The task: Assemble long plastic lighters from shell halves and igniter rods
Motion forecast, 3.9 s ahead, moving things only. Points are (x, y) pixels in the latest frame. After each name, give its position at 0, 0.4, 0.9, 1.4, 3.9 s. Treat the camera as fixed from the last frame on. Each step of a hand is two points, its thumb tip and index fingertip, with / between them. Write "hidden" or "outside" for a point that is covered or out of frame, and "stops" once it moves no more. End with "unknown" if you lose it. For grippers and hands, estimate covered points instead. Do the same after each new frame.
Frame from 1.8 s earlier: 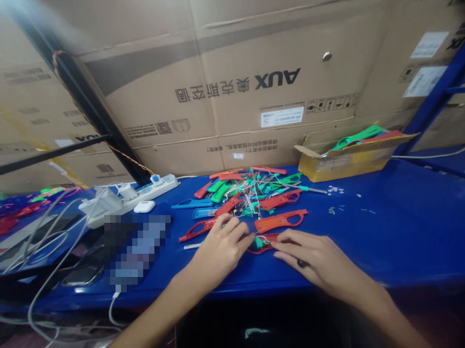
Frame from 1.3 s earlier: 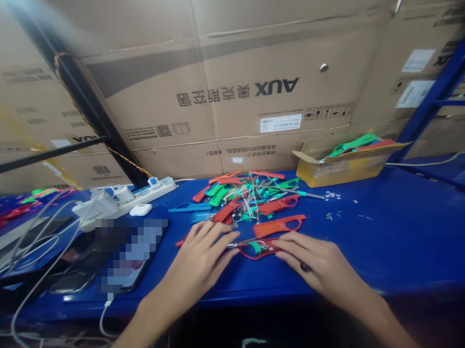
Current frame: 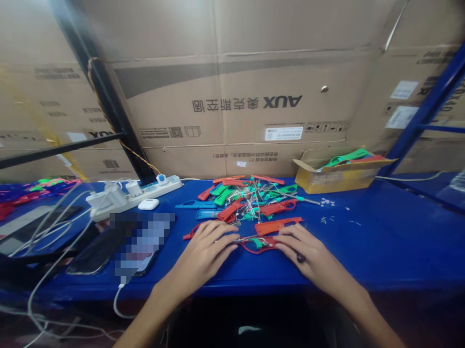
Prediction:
left hand: (234, 246)/(242, 237) (232, 168)/(233, 169) (243, 192)/(247, 194) (230, 199)/(244, 191) (247, 190)/(244, 196)
right hand: (279, 245)/(270, 242) (286, 192)/(278, 189) (290, 182)/(285, 185) (287, 188)/(286, 194) (316, 200)/(325, 200)

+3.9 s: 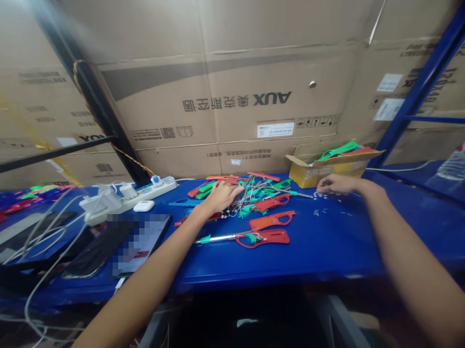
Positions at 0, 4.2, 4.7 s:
left hand: (242, 188)/(240, 193) (251, 186)/(254, 187) (255, 189)/(258, 186)
right hand: (310, 194)/(319, 194) (276, 174)/(273, 174) (267, 185)/(266, 183)

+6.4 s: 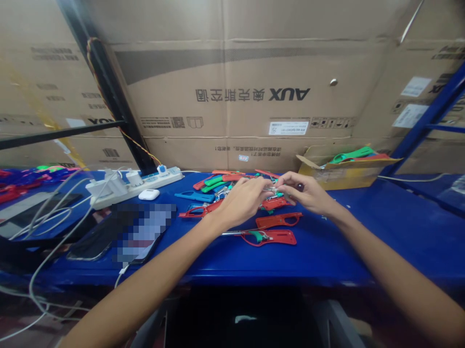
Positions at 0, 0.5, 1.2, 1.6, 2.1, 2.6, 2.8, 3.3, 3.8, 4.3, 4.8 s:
clear gas tank with white valve: (270, 189) (270, 189) (270, 190) (270, 189) (275, 193) (273, 191) (283, 181) (295, 218) (283, 228) (279, 234) (273, 241)
left hand: (271, 192)/(272, 190) (272, 193)/(271, 190) (269, 194)/(269, 192) (269, 191)/(269, 190) (274, 192)/(283, 191) (273, 187)/(263, 159) (274, 186)/(274, 182) (255, 223)/(257, 227) (262, 229)/(260, 233) (260, 233)/(259, 237) (259, 239)/(264, 242)
right hand: (278, 187)/(276, 189) (278, 186)/(276, 190) (277, 188)/(275, 193) (279, 184)/(272, 184) (275, 191)/(263, 177) (273, 195)/(266, 192) (282, 185)/(276, 182) (300, 225)/(293, 220) (289, 233)/(278, 225) (285, 238)/(273, 228) (279, 247)/(268, 238)

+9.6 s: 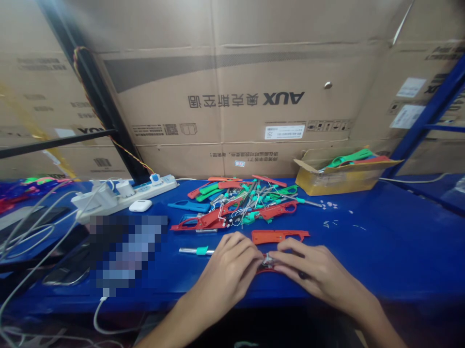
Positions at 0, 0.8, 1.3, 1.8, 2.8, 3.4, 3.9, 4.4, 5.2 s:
left hand: (262, 261)/(264, 265) (260, 259)/(264, 265) (258, 256)/(263, 267) (262, 260)/(265, 264) (263, 261)/(265, 265) (249, 270)/(250, 255) stops
right hand: (279, 268)/(266, 258) (279, 269)/(265, 258) (280, 270)/(268, 259) (284, 267)/(271, 255) (280, 270)/(268, 258) (279, 262)/(269, 256) (284, 261)/(271, 255) (287, 259)/(271, 257) (281, 264)/(266, 256)

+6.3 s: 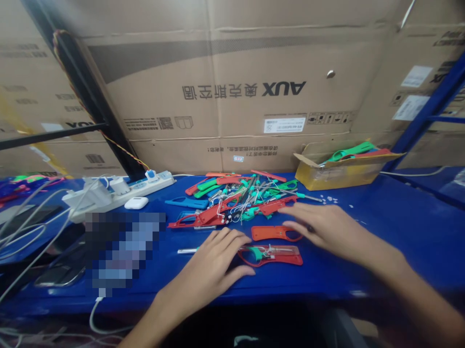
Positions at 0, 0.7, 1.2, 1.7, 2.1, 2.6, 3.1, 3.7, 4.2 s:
red lighter cover shell half: (275, 205) (281, 188) (298, 251) (271, 252) stops
left hand: (256, 273)/(253, 246) (252, 259)/(250, 231) (246, 252)/(253, 229) (231, 247)/(238, 242) (234, 252)/(240, 248) (235, 252)/(240, 247) (236, 249)/(241, 246) (236, 250)/(241, 246) (236, 252)/(240, 250)
right hand: (287, 222)/(276, 213) (277, 203)/(278, 193) (309, 263)/(310, 242) (289, 256)/(286, 241) (288, 260)/(280, 246) (288, 259)/(278, 247) (291, 256)/(278, 245) (288, 259)/(279, 248) (286, 264)/(279, 249)

